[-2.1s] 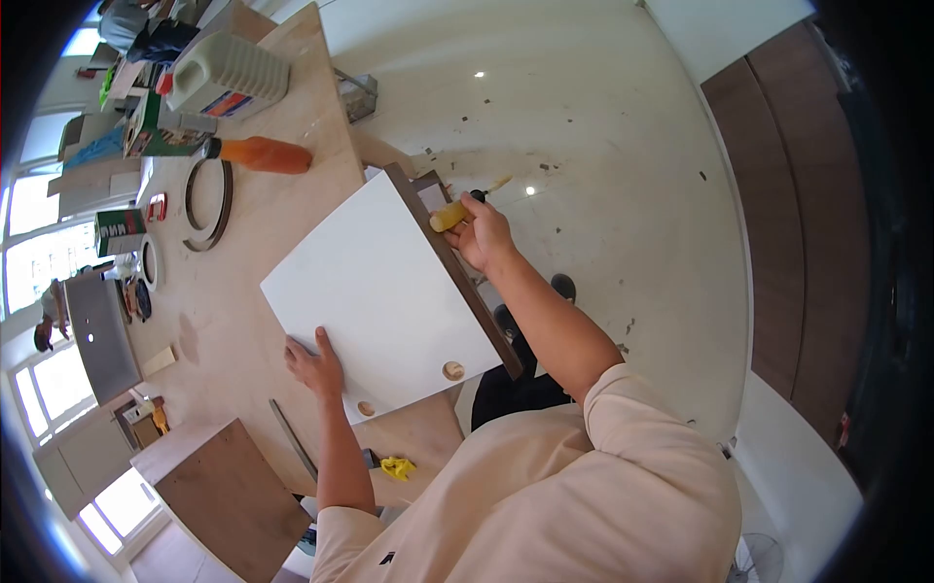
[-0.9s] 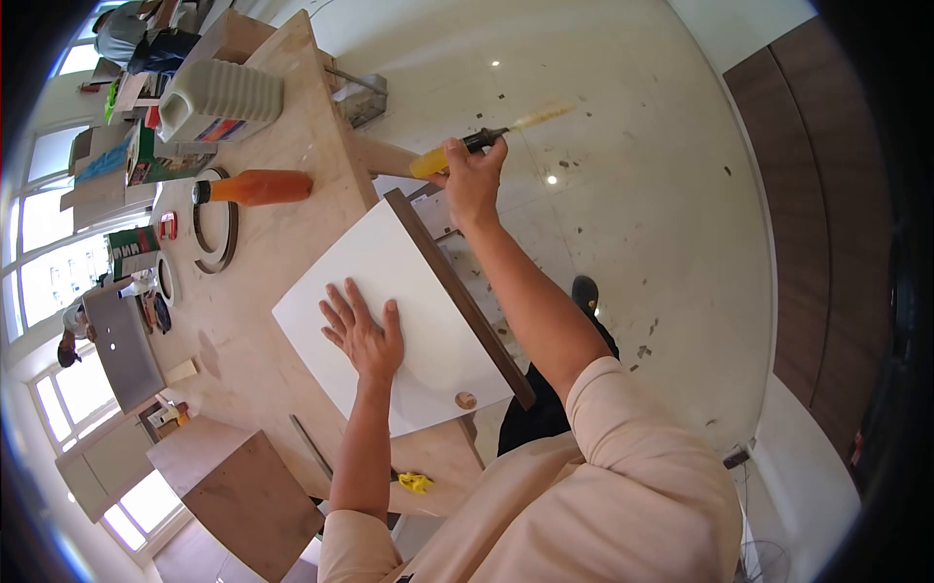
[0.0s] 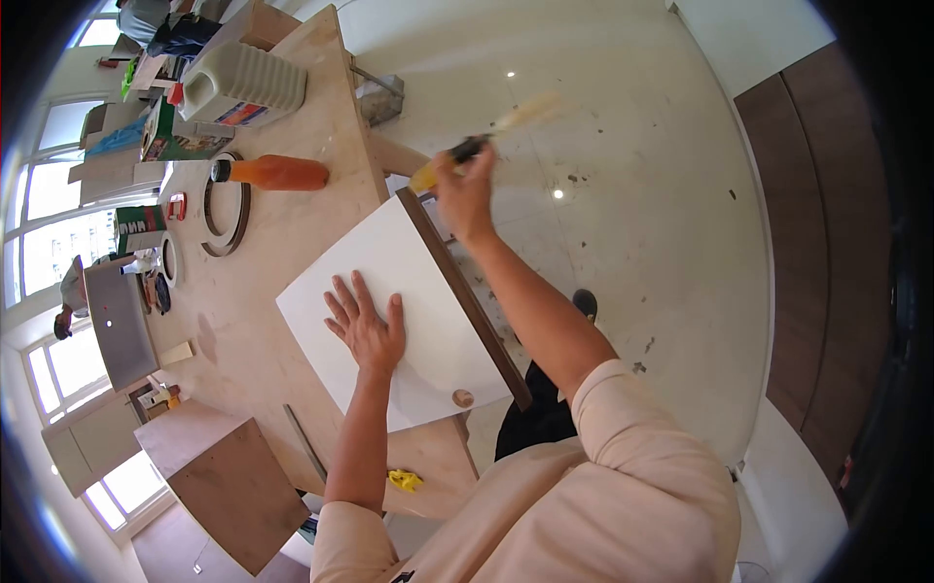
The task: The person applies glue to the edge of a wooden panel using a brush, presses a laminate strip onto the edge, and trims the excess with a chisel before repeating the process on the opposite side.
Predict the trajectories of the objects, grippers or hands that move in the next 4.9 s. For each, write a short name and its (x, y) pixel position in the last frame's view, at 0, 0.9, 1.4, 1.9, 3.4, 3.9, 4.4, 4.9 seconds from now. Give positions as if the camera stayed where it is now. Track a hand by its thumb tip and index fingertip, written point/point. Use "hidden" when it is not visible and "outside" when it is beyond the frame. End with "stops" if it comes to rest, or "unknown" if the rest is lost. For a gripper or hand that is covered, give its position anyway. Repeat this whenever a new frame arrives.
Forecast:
chisel with yellow and black handle: (470, 149) (444, 147) (467, 215) (505, 271) (530, 353) (510, 322) (432, 219) (418, 178)
right hand: (437, 159)/(471, 139) (404, 183)/(428, 146) (437, 234)/(463, 198) (470, 286)/(504, 250) (527, 378)/(518, 336) (502, 336)/(491, 305) (421, 231)/(402, 204) (415, 188)/(401, 167)

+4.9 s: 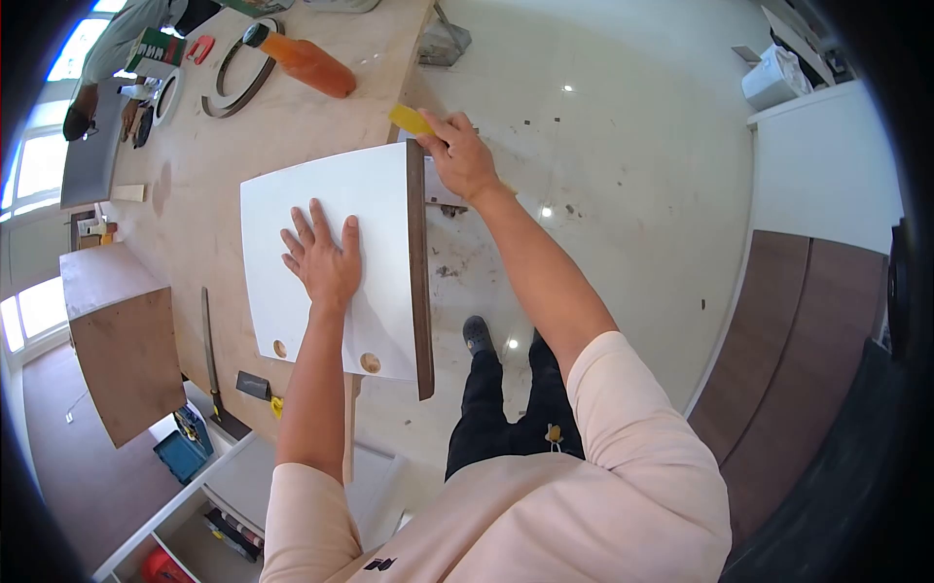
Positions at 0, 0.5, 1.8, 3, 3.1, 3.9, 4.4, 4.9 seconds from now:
white and brown wooden panel with edge strip: hidden hidden hidden hidden hidden (343, 254) (339, 261) (331, 280)
chisel with yellow and black handle: (438, 138) (444, 218) (440, 389) (439, 275) (441, 204) (438, 205) (437, 163) (443, 408)
right hand: (430, 146)/(428, 119) (429, 222)/(426, 192) (429, 400)/(424, 378) (425, 286)/(422, 255) (427, 214)/(427, 185) (423, 215)/(422, 187) (421, 161)/(426, 136) (435, 419)/(421, 401)

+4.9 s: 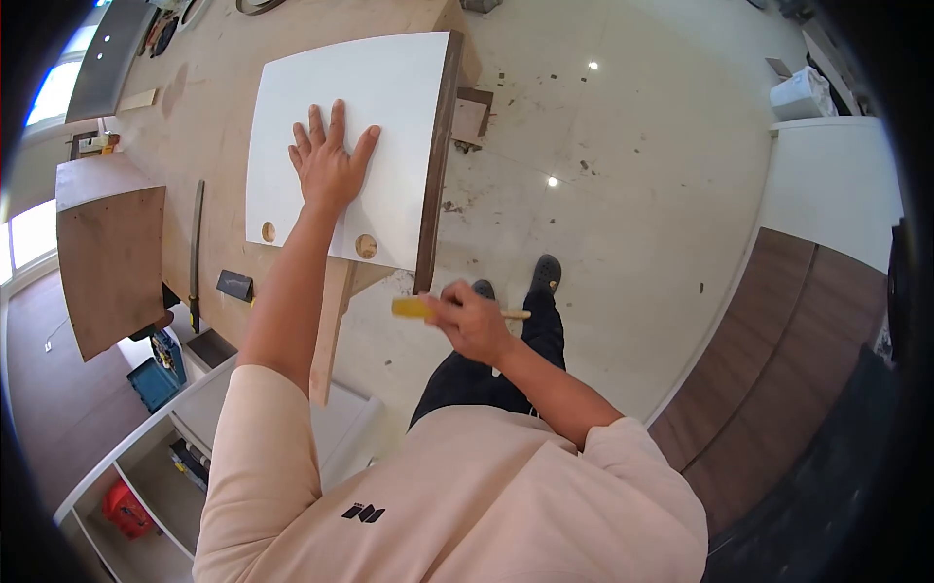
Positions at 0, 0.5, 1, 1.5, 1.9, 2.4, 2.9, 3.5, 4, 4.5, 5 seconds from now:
white and brown wooden panel with edge strip: (349, 149) (336, 163) (329, 155) (329, 151) (330, 148) (330, 158) (325, 167) (315, 171) (304, 188) (304, 188) (278, 192)
chisel with yellow and black handle: (445, 310) (436, 260) (446, 119) (460, 76) (454, 63) (449, 91) (438, 223) (572, 377) (569, 308) (477, 354) (368, 398)
right hand: (434, 324)/(422, 298) (430, 264)/(420, 238) (437, 126)/(433, 97) (450, 73)/(449, 50) (446, 68)/(449, 45) (446, 102)/(444, 77) (431, 224)/(431, 195) (557, 375)/(573, 345) (569, 321)/(547, 290) (476, 179)/(420, 160) (400, 140)/(362, 157)

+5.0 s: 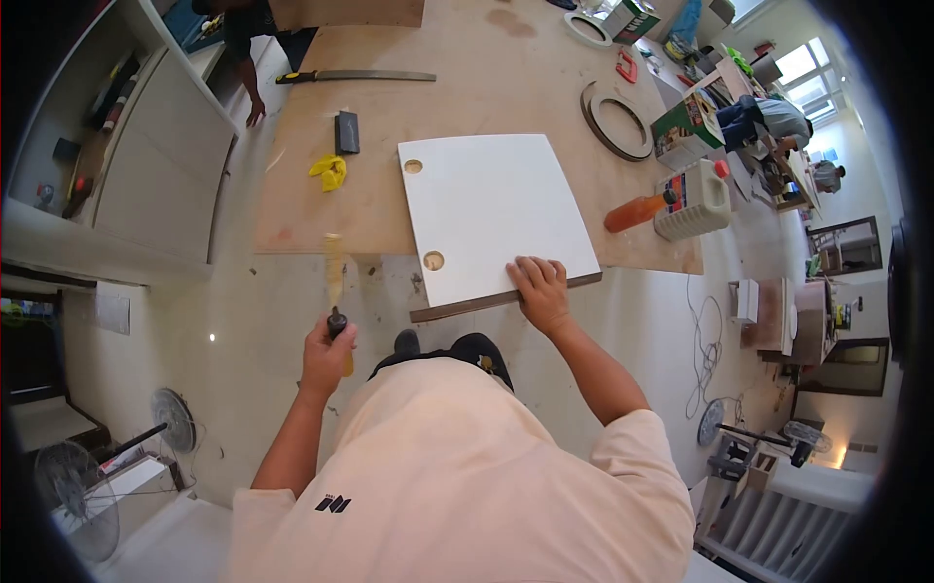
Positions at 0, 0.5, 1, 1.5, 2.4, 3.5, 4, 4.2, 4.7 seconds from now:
white and brown wooden panel with edge strip: (493, 220) (530, 83) (536, 78) (546, 78) (539, 84) (547, 93) (580, 91) (585, 86) (595, 88)
chisel with yellow and black handle: (337, 321) (351, 188) (436, 203) (427, 16) (409, 20) (386, 22) (392, 2) (383, 5) (436, 17)
left hand: (351, 328)/(351, 330) (388, 185)/(370, 163) (438, 210)/(428, 165) (425, 26)/outside (428, 37)/(414, 4) (396, 29)/outside (403, 5)/outside (403, 15)/outside (447, 17)/outside
right hand: (526, 284)/(513, 265) (562, 65)/(545, 46) (551, 39)/(523, 17) (565, 67)/(532, 35) (562, 68)/(531, 39) (601, 124)/(603, 105) (607, 147)/(602, 122) (608, 156)/(606, 123) (607, 158)/(608, 113)

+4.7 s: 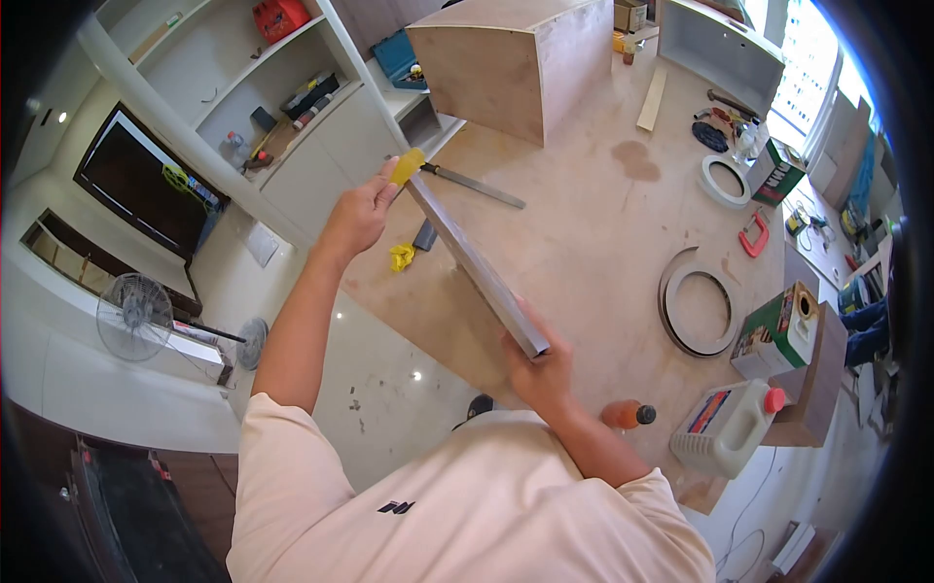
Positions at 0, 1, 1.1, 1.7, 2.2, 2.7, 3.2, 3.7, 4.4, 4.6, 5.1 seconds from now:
white and brown wooden panel with edge strip: (474, 270) (459, 294) (454, 293) (455, 293) (453, 304) (468, 282) (474, 279) (480, 244) (483, 248) (468, 249) (428, 255)
chisel with yellow and black handle: (391, 184) (471, 378) (480, 384) (483, 390) (412, 291) (392, 259) (396, 241) (435, 203) (413, 209) (409, 215) (395, 234)
left hand: (394, 185)/(394, 157) (472, 393)/(484, 342) (469, 392)/(483, 342) (479, 400)/(495, 356) (417, 309)/(417, 264) (392, 259)/(388, 218) (419, 237)/(408, 234) (451, 197)/(449, 201) (430, 209)/(421, 213) (426, 215)/(416, 220) (408, 232)/(401, 237)
right hand: (504, 342)/(517, 296) (494, 356)/(496, 322) (490, 360)/(486, 326) (488, 354)/(489, 325) (489, 358)/(490, 316) (503, 338)/(511, 298) (543, 319)/(568, 284) (528, 249)/(544, 218) (570, 219)/(595, 207) (528, 200)/(551, 184) (464, 176)/(475, 152)

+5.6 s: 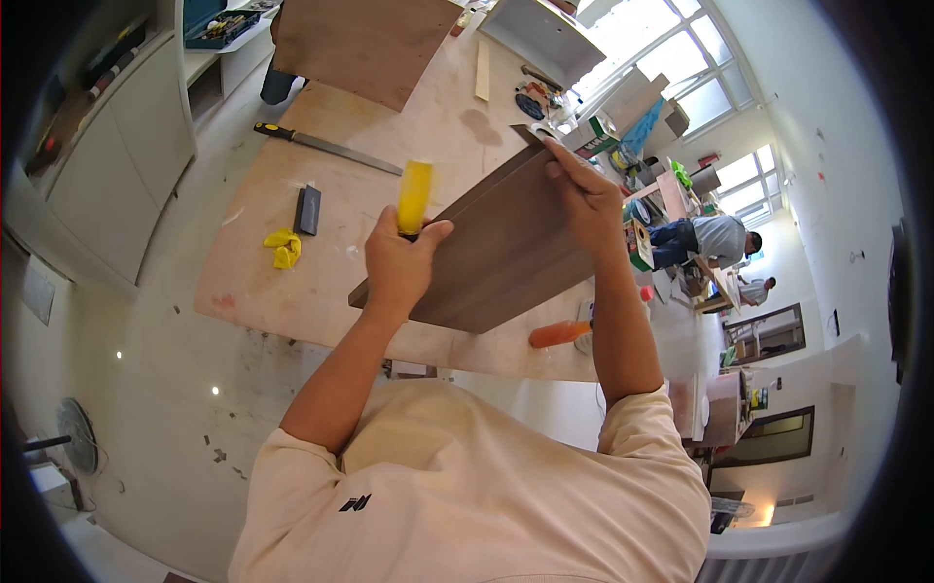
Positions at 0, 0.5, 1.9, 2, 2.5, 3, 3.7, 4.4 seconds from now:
white and brown wooden panel with edge strip: (489, 245) (447, 267) (520, 288) (533, 286) (513, 287) (514, 324) (483, 354) (448, 392)
chisel with yellow and black handle: (410, 229) (317, 241) (379, 210) (381, 209) (563, 292) (347, 414) (430, 430) (399, 492)
left hand: (444, 223)/(422, 227) (348, 224)/(333, 230) (384, 228)/(377, 174) (386, 230)/(376, 176) (550, 321)/(574, 270) (361, 400)/(287, 358) (426, 397)/(415, 405) (391, 472)/(387, 485)
right hand: (551, 170)/(547, 140) (499, 235)/(471, 201) (571, 290)/(563, 251) (600, 312)/(605, 263) (553, 309)/(554, 286) (549, 350)/(566, 318) (546, 403)/(544, 371) (507, 431)/(479, 438)

